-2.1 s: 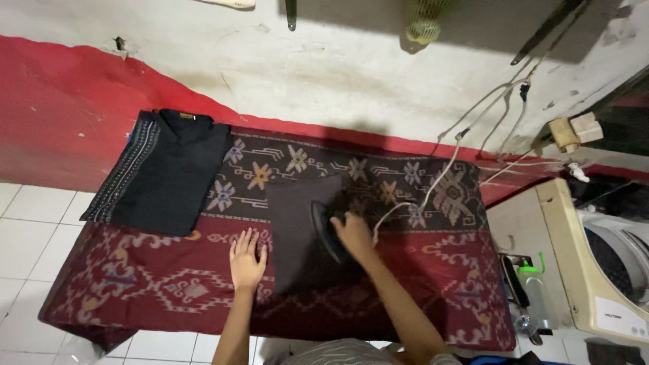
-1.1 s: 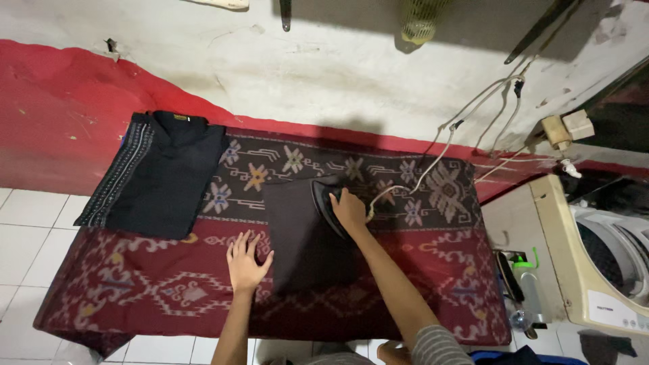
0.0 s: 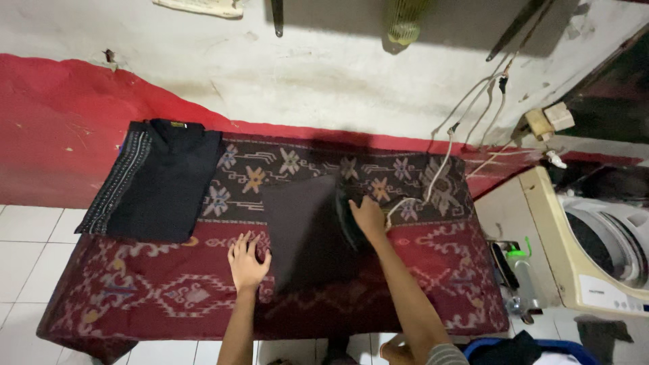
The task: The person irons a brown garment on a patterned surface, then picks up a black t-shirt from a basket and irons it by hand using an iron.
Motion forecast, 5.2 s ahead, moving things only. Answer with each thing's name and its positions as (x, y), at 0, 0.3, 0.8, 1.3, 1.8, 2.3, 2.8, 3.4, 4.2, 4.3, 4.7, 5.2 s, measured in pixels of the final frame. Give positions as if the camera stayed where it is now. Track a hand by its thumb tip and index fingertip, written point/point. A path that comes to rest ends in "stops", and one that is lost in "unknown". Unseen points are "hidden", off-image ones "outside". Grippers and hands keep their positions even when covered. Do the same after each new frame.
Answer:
black electric iron: (352, 216) (333, 240) (364, 236) (349, 241) (358, 251) (359, 249) (330, 249) (360, 219) (359, 210) (360, 215) (291, 227) (278, 204)
left hand: (267, 251)/(257, 236) (269, 250)/(259, 236) (267, 249)/(258, 236) (266, 249)/(259, 235) (265, 250)/(258, 236) (263, 251)/(255, 235) (260, 259)/(252, 239) (253, 256)/(241, 241) (249, 257)/(240, 242) stops
right hand: (351, 201)/(365, 203) (334, 224)/(349, 224) (365, 219)/(378, 223) (348, 224)/(362, 229) (355, 234)/(369, 236) (360, 232)/(375, 235) (327, 234)/(343, 228) (356, 200)/(369, 200) (354, 191)/(369, 182) (353, 194)/(364, 183) (288, 215)/(299, 213) (275, 192)/(285, 187)

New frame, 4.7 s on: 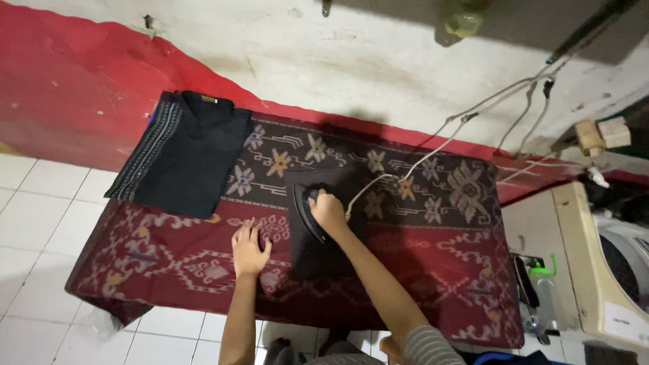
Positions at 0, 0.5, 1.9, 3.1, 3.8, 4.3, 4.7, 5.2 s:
black electric iron: (312, 211) (301, 187) (319, 247) (308, 256) (408, 210) (419, 216) stops
brown folded shirt: (324, 231) (324, 231) (324, 231) (324, 231) (324, 231) (338, 223) (341, 223) (351, 260)
left hand: (267, 239)/(259, 222) (265, 237)/(257, 221) (254, 232)/(254, 222) (256, 240)/(253, 229) (270, 248)/(270, 241) (311, 243)/(304, 243) (355, 267)/(326, 242) (312, 211)/(304, 199)
right hand: (310, 199)/(321, 198) (298, 174)/(308, 171) (320, 245)/(333, 246) (312, 254)/(325, 245) (406, 199)/(427, 185) (313, 276)/(316, 240) (334, 204)/(342, 198) (393, 191)/(392, 181)

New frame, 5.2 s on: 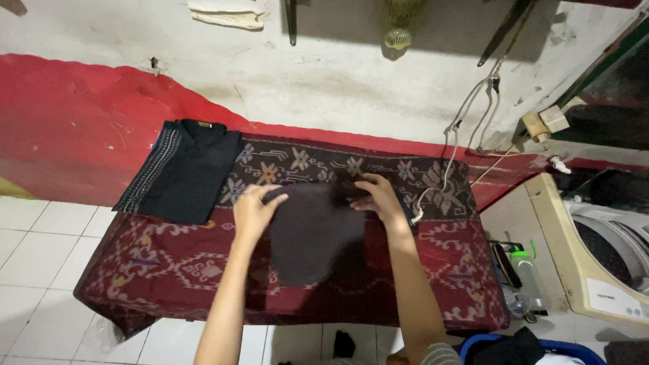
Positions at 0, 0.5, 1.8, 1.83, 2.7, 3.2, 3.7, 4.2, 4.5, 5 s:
black electric iron: (408, 215) (408, 215) (408, 215) (408, 215) (408, 215) (408, 215) (382, 202) (357, 210) (320, 217) (322, 208)
brown folded shirt: (316, 231) (307, 172) (304, 227) (305, 228) (303, 226) (298, 221) stops
left hand: (285, 198)/(278, 188) (273, 218)/(281, 206) (280, 279)/(273, 278) (280, 279)/(273, 279) (262, 215)/(260, 212) (296, 222)/(288, 206) (259, 243)/(249, 229) (256, 243)/(251, 231) (270, 249)/(268, 236) (269, 249)/(267, 237)
right hand: (357, 181)/(359, 175) (348, 207)/(361, 184) (341, 257)/(346, 250) (341, 258)/(346, 252) (330, 199)/(333, 192) (316, 218)/(321, 204) (378, 203)/(386, 188) (361, 192)/(370, 181) (324, 202)/(329, 195) (324, 198)/(328, 190)

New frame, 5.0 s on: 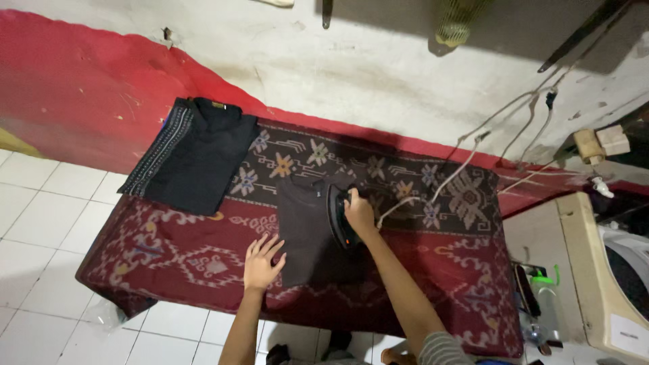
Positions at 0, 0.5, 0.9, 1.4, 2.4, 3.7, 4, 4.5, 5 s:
black electric iron: (343, 214) (346, 239) (344, 261) (324, 239) (306, 230) (285, 264) (342, 251) (397, 218) (397, 225)
left hand: (284, 255)/(282, 242) (279, 252)/(276, 240) (272, 248)/(267, 237) (262, 258)/(251, 241) (248, 258)/(239, 247) (245, 259)/(239, 249) (245, 260)/(239, 249) (245, 259)/(239, 249) (271, 259)/(265, 251)
right hand: (345, 202)/(350, 194) (350, 222)/(358, 216) (344, 246)/(350, 237) (323, 224)/(330, 210) (302, 216)/(308, 201) (278, 264)/(280, 251) (338, 240)/(348, 228) (401, 217)/(404, 220) (389, 238)/(399, 236)

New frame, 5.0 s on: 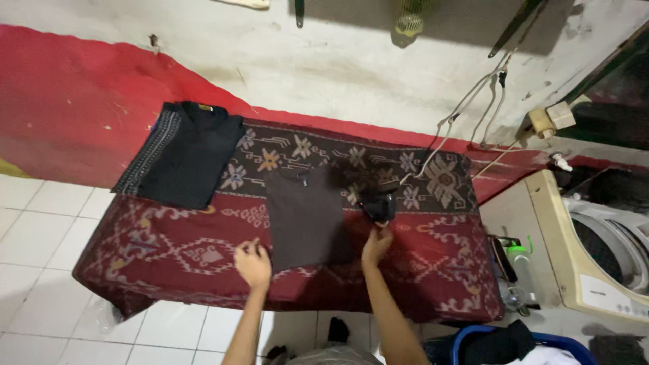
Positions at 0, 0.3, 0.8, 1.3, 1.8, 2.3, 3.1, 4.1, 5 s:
brown folded shirt: (307, 217) (306, 222) (305, 228) (304, 237) (307, 238) (297, 225) (211, 198) (194, 158) (194, 158)
left hand: (260, 246)/(255, 239) (279, 246)/(270, 246) (272, 258)/(263, 256) (273, 232)/(267, 228) (276, 215)/(269, 209) (268, 206)/(262, 198) (178, 177)/(177, 169) (169, 187)/(163, 175) (257, 200)/(258, 192)
right hand: (370, 218)/(379, 217) (341, 234)/(348, 238) (332, 256)/(343, 257) (335, 232)/(341, 231) (335, 217)/(342, 216) (323, 205)/(327, 201) (244, 189)/(248, 186) (223, 195)/(237, 185) (286, 209)/(291, 198)

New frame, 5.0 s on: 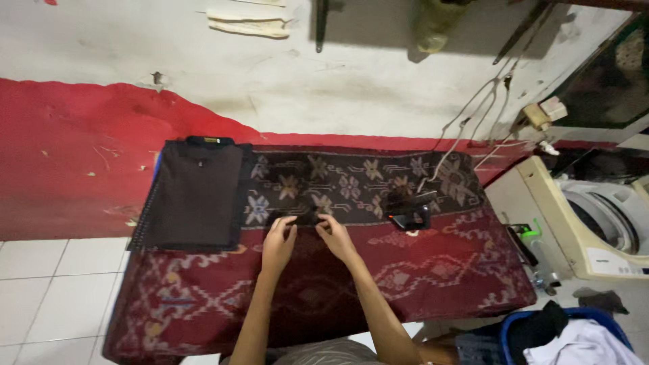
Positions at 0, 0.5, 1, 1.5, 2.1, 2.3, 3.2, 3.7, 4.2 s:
left hand: (296, 226)/(294, 217) (345, 260)/(342, 250) (394, 275)/(390, 264) (491, 309)/(488, 297) outside/(523, 344) outside/(513, 341) (525, 340)/(512, 331) (543, 356)/(537, 350) (570, 348)/(561, 336)
right hand: (317, 228)/(319, 215) (365, 250)/(364, 238) (432, 269)/(432, 256) (512, 316)/(518, 299) outside outside/(586, 361) outside outside/(541, 357) (570, 340)/(586, 331)

